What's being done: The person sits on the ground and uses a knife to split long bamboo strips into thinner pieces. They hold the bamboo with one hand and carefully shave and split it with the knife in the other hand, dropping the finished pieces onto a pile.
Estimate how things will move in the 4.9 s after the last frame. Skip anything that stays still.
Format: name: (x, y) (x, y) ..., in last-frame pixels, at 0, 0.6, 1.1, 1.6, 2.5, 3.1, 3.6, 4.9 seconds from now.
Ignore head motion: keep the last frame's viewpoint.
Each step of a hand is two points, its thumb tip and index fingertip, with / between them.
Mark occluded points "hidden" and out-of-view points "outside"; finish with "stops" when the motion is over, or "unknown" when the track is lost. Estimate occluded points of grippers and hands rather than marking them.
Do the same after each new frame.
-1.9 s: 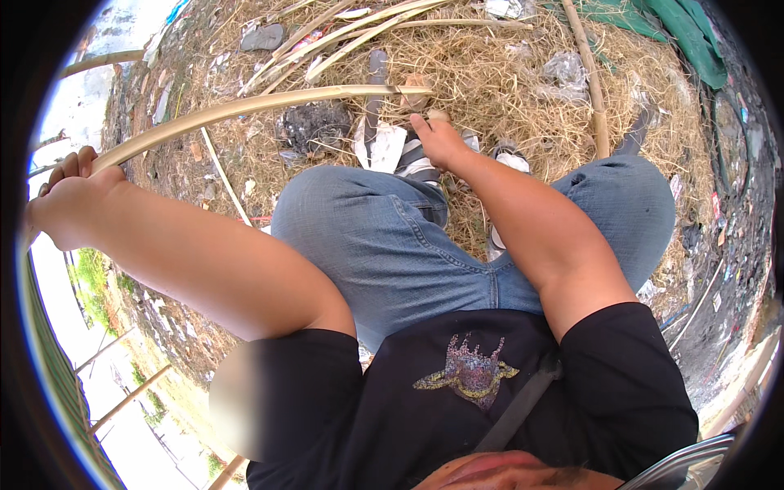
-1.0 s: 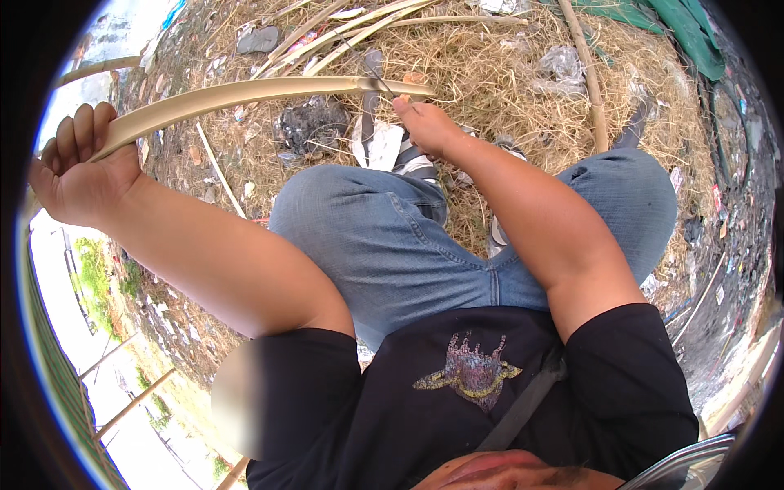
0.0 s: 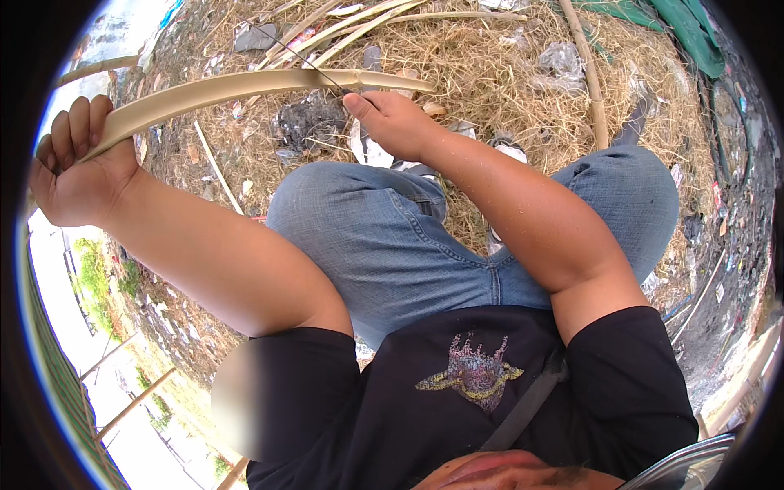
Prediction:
wide pale bamboo strip: (239, 85) (244, 74) (205, 98) outside outside outside outside outside
long black-handled knife: (316, 70) (386, 78) outside outside hidden hidden hidden outside
right hand: (354, 95)/(367, 119) (394, 99)/(397, 122) (385, 17)/(390, 45) outside outside outside outside outside/(618, 10)

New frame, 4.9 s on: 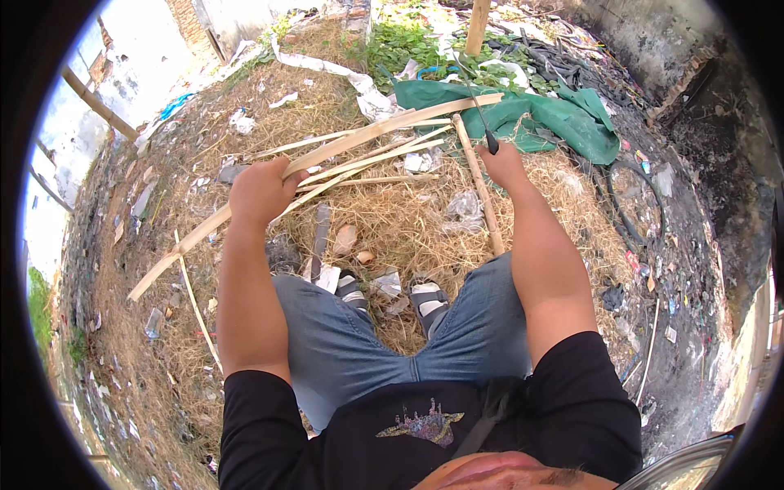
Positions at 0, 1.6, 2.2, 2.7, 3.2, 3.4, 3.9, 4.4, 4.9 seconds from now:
wide pale bamboo strip: (318, 156) (338, 148) (331, 157) (329, 147) (308, 168) (311, 174) (294, 190) (288, 205) (297, 178)
long black-handled knife: (478, 108) (390, 118) (458, 112) (413, 106) (401, 115) (364, 125) (420, 113) (407, 107) (468, 120)
left hand: (307, 173)/(282, 180) (317, 180)/(300, 177) (310, 177)/(296, 170) (304, 174)/(289, 170) (261, 217)/(241, 221) (263, 242)/(245, 249) (242, 263)/(227, 268) (239, 288)/(226, 294) (228, 295)/(220, 298)
right hand: (475, 146)/(484, 154) (434, 149)/(448, 152) (460, 144)/(471, 151) (450, 148)/(460, 153) (433, 156)/(437, 155) (422, 154)/(428, 154) (449, 144)/(454, 148) (438, 149)/(444, 152) (462, 138)/(470, 146)

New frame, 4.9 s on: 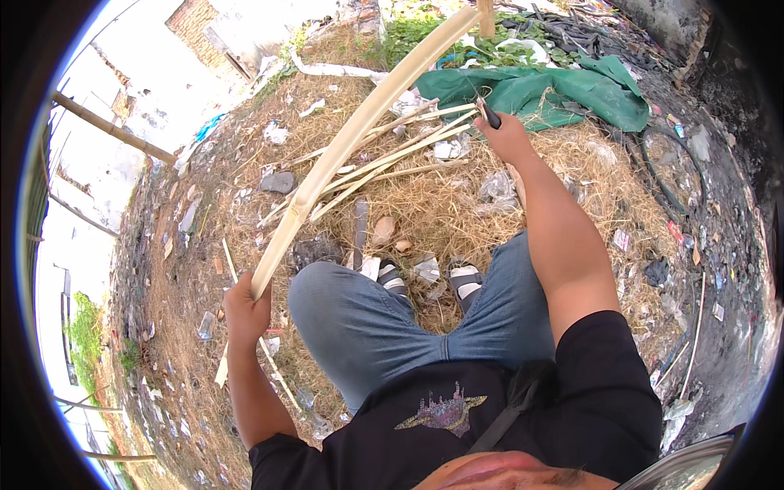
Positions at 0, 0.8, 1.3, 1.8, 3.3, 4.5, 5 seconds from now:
wide pale bamboo strip: (322, 175) (332, 205) (329, 197) (298, 206) (281, 173) (284, 113) (292, 118)
long black-handled knife: (480, 100) (537, 61) (442, 97) (418, 102) (434, 99) (350, 74) (366, 130)
left hand: (267, 284)/(260, 288) (287, 252)/(279, 249) (315, 214)/(305, 208) (372, 187)/(371, 183) (118, 238)/(135, 203) (125, 85)/(169, 79) (119, 83)/(167, 75)
right hand: (476, 119)/(488, 126) (507, 89)/(511, 104) (445, 129)/(457, 126) (437, 140)/(449, 142) (459, 143)/(465, 140) (419, 129)/(425, 121) (402, 151)/(415, 147)

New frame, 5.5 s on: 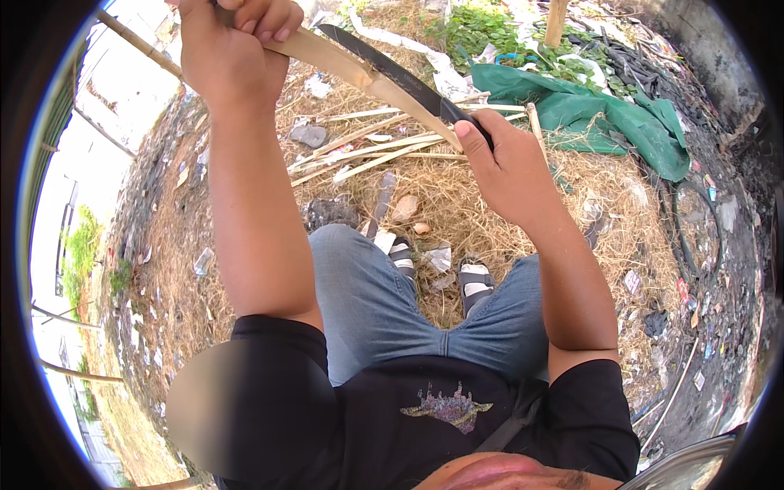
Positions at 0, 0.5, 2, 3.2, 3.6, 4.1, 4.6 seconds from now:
wide pale bamboo strip: (361, 76) (378, 82) (377, 79) (338, 85) (313, 111) (300, 117) (291, 112)
long black-handled knife: (413, 87) (442, 68) (418, 97) (406, 104) (421, 134) (390, 127) (330, 98)
left hand: outside/(235, 10) outside/(235, 18) outside/(238, 4) (167, 35)/(187, 46) (138, 98)/(151, 111) (137, 111)/(155, 118) (142, 100)/(164, 115)
right hand: (460, 127)/(473, 137) (463, 130)/(476, 140) (451, 136)/(465, 146) (423, 135)/(430, 144) (422, 157)/(429, 168) (398, 152)/(409, 167) (363, 127)/(387, 140)

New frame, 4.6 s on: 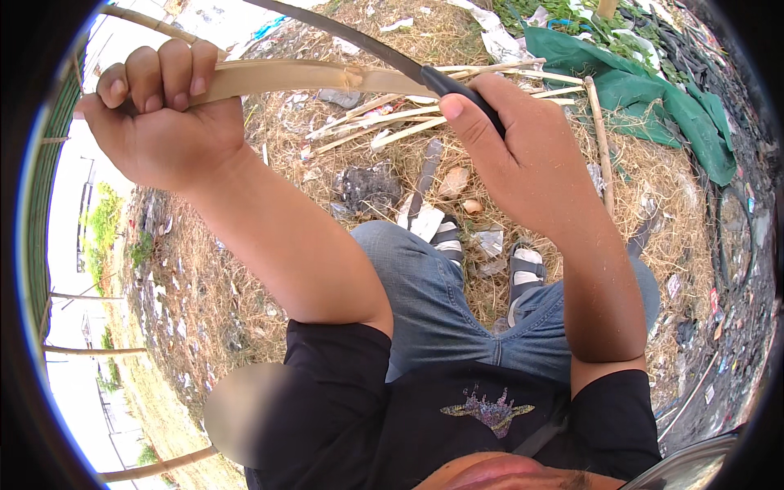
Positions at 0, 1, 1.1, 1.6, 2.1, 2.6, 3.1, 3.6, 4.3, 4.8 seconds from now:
wide pale bamboo strip: (331, 77) (334, 77) (333, 77) (333, 78) (341, 80) (335, 78) (351, 73) (350, 78) (355, 76) (349, 82)
long black-handled knife: (392, 58) (419, 79) (404, 65) (381, 81) (370, 90) (357, 86) (431, 88) (391, 88) (400, 82) (395, 88)
left hand: (99, 94)/(126, 110) (100, 104)/(131, 114) (98, 104)/(129, 111) (101, 111)/(140, 88) (112, 115)/(138, 97) (113, 106)/(136, 91) (110, 94)/(133, 79) (106, 97)/(133, 92) (97, 101)/(135, 80) (88, 127)/(138, 92)
right hand: (449, 107)/(475, 125) (447, 110)/(469, 131) (438, 110)/(459, 133) (426, 133)/(445, 139) (406, 148)/(427, 156) (407, 138)/(429, 145) (445, 127)/(459, 143) (419, 141)/(431, 146) stops

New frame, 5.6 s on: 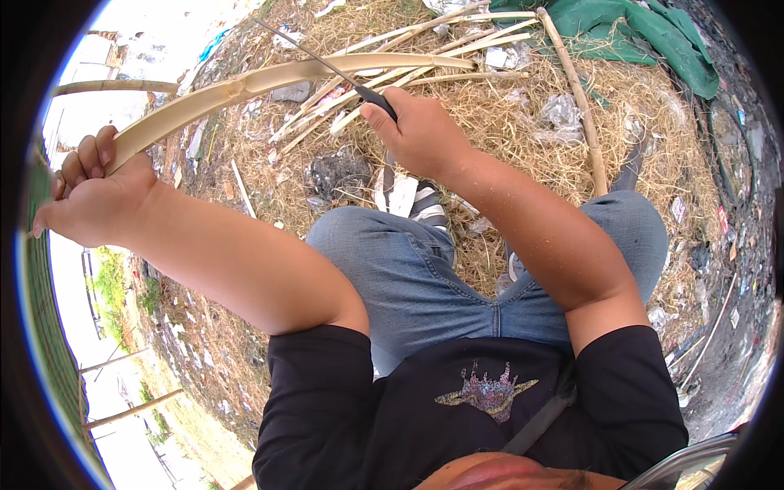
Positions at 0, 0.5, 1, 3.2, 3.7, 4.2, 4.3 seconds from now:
wide pale bamboo strip: (257, 82) (260, 78) (257, 122) hidden (249, 90) stops
long black-handled knife: (334, 70) (379, 66) (363, 91) (378, 81) (383, 71) (376, 72) (317, 86)
right hand: (367, 109)/(387, 115) (395, 98)/(413, 114) (408, 136)/(428, 152) (396, 124)/(407, 137) (400, 107)/(410, 127) (382, 107)/(394, 130) (346, 128)/(364, 144)

